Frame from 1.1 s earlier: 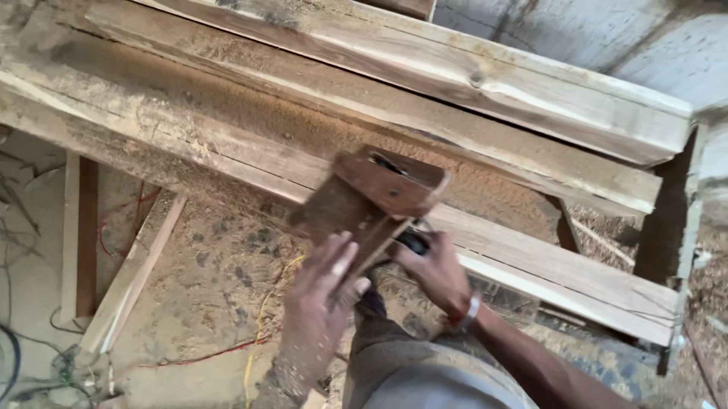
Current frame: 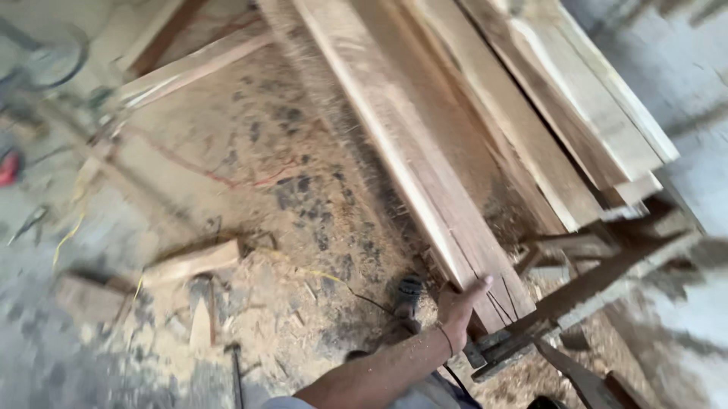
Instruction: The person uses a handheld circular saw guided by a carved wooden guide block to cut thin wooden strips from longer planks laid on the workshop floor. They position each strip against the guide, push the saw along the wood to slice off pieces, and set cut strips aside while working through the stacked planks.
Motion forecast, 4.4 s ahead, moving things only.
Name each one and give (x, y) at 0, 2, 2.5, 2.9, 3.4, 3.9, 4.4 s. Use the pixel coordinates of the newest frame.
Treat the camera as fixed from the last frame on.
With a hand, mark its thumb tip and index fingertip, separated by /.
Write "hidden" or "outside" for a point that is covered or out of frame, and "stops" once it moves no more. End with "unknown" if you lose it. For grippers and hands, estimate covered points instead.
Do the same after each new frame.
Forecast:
black and red circular saw with wooden guide: (580, 386) hidden (626, 365) (620, 378) (606, 361) (591, 340) outside
long reddish wooden plank: (409, 153) (411, 183) (427, 211) stops
left hand: (487, 282)/(469, 286) (448, 270)/(433, 270) outside/(539, 402) outside/(597, 388) outside/(591, 378) (585, 403)/(584, 372) outside/(558, 365)

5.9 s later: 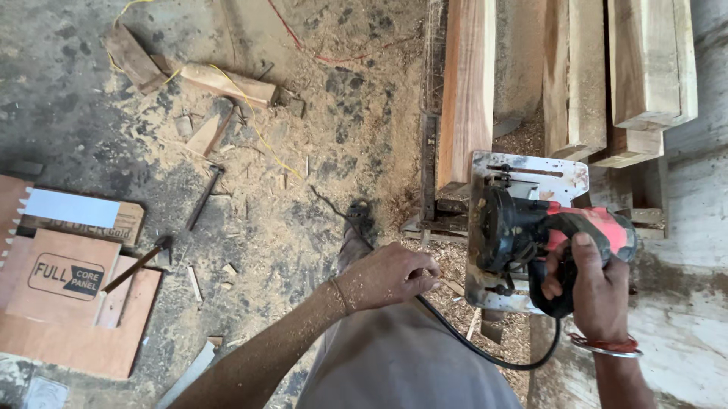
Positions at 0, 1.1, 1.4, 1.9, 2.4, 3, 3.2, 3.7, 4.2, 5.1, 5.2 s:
black and red circular saw with wooden guide: (537, 233) (537, 213) (537, 211) (537, 210) (540, 207) (536, 206) (533, 207) (532, 205) (529, 203) (532, 194) (531, 191)
black power cord: (457, 335) (464, 300) (460, 287) (456, 282) (456, 283) (450, 282) (447, 282) (444, 278) (441, 275) stops
left hand: (437, 282)/(433, 276) (431, 237)/(433, 197) (430, 223)/(443, 177) (427, 227)/(443, 181) (425, 228)/(446, 185) (420, 230)/(449, 188) (419, 229)/(441, 187) (417, 230)/(434, 195) (411, 235)/(435, 190) stops
right hand: (584, 232)/(559, 252) (587, 205)/(567, 233) (585, 202)/(566, 232) (585, 200)/(564, 230) (585, 198)/(565, 227) (578, 194)/(561, 220) (576, 194)/(561, 216) (572, 189)/(553, 218) (565, 188)/(550, 215) (567, 173)/(553, 200) (567, 170)/(552, 198)

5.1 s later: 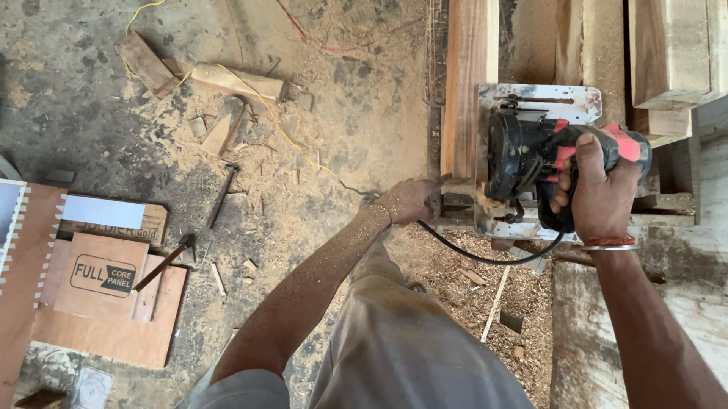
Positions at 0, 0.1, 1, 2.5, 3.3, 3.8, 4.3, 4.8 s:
black and red circular saw with wooden guide: (548, 159) (548, 156) (548, 144) (544, 121) (545, 104) (545, 100) (546, 103) (547, 87)
black power cord: (463, 252) (463, 252) (466, 246) (466, 228) (478, 213) (484, 213) (483, 212) (483, 204)
left hand: (423, 218)/(448, 171) (423, 217)/(447, 170) (423, 218)/(444, 174) (433, 207)/(445, 181) (449, 197)/(459, 152) (453, 199)/(463, 158) (446, 197)/(454, 154) (444, 183)/(460, 142)
right hand: (586, 133)/(572, 164) (586, 130)/(571, 162) (585, 114)/(572, 143) (581, 79)/(571, 106) (593, 46)/(586, 78) (598, 43)/(597, 63) (590, 46)/(586, 74) (581, 39)/(572, 72)

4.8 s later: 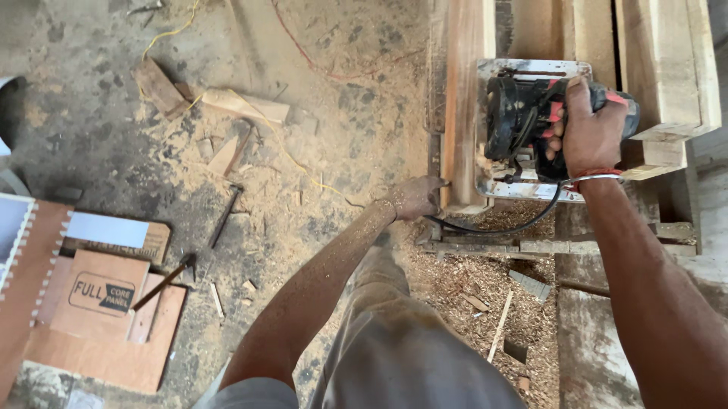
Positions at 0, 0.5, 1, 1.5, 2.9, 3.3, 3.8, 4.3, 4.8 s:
black and red circular saw with wooden guide: (543, 123) (536, 104) (536, 99) (541, 96) (537, 78) (535, 72) (536, 62) (535, 52) (535, 47)
black power cord: (482, 233) (477, 216) (476, 210) (478, 212) (479, 189) (478, 182) (482, 170) (483, 161) (487, 148)
left hand: (444, 211)/(459, 171) (442, 192)/(444, 165) (441, 175)/(439, 168) (439, 169)/(439, 174) (442, 139)/(434, 157) (444, 137)/(438, 151) (449, 117)/(442, 132) (449, 111)/(448, 119) (455, 111)/(447, 112)
right hand: (574, 80)/(567, 109) (564, 62)/(556, 96) (562, 59)/(552, 87) (561, 58)/(554, 88) (550, 40)/(542, 71) (552, 31)/(544, 63) (551, 21)/(543, 57) (550, 10)/(541, 43) (550, 3)/(540, 39)

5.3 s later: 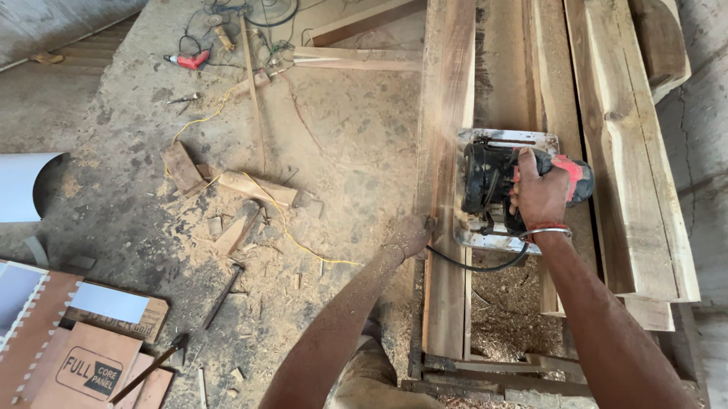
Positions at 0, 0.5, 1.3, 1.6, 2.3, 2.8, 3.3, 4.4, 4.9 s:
black and red circular saw with wooden guide: (512, 186) (513, 178) (512, 168) (511, 163) (511, 152) (511, 146) (511, 136) (511, 115) (509, 107)
black power cord: (475, 268) (474, 264) (476, 255) (476, 251) (477, 243) (480, 237) (481, 228) (480, 208) (479, 201)
left hand: (441, 214)/(433, 224) (438, 216)/(432, 222) (441, 211)/(436, 220) (441, 210)/(437, 219) (440, 207)/(443, 210) (437, 200)/(438, 197) (436, 190)/(437, 186) (439, 164)/(441, 159) (439, 160)/(441, 156)
right hand: (524, 149)/(518, 174) (522, 143)/(518, 166) (524, 130)/(519, 157) (522, 125)/(517, 148) (523, 114)/(520, 142) (524, 106)/(520, 133) (524, 99)/(522, 128) (524, 80)/(521, 109) (525, 71)/(520, 100)

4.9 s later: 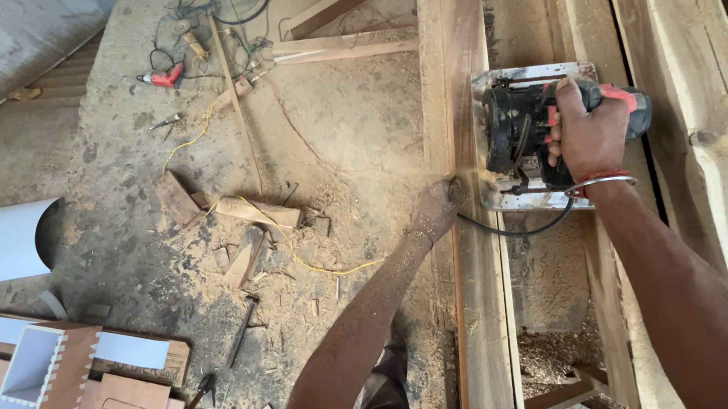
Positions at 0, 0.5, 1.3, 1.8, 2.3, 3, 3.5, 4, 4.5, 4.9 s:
black and red circular saw with wooden guide: (544, 131) (541, 117) (534, 102) (537, 95) (534, 85) (533, 73) (531, 65) (530, 59) stops
black power cord: (510, 234) (509, 219) (506, 219) (501, 218) (499, 213) (502, 210) (501, 205) (505, 198) (508, 192) (509, 187)
left hand: (454, 187)/(455, 180) (457, 163)/(456, 156) (455, 171)/(458, 171) (450, 174)/(455, 170) (450, 177)/(453, 179) (451, 183)/(449, 188) (450, 183)/(448, 188) (452, 185)/(450, 189) stops
right hand: (563, 81)/(558, 120) (563, 63)/(558, 101) (564, 67)/(560, 92) (555, 62)/(552, 83) (554, 54)/(551, 77) (554, 41)/(551, 67) (551, 32)/(549, 59) (552, 24)/(551, 50) (552, 19)/(549, 44) (550, 27)/(548, 43)

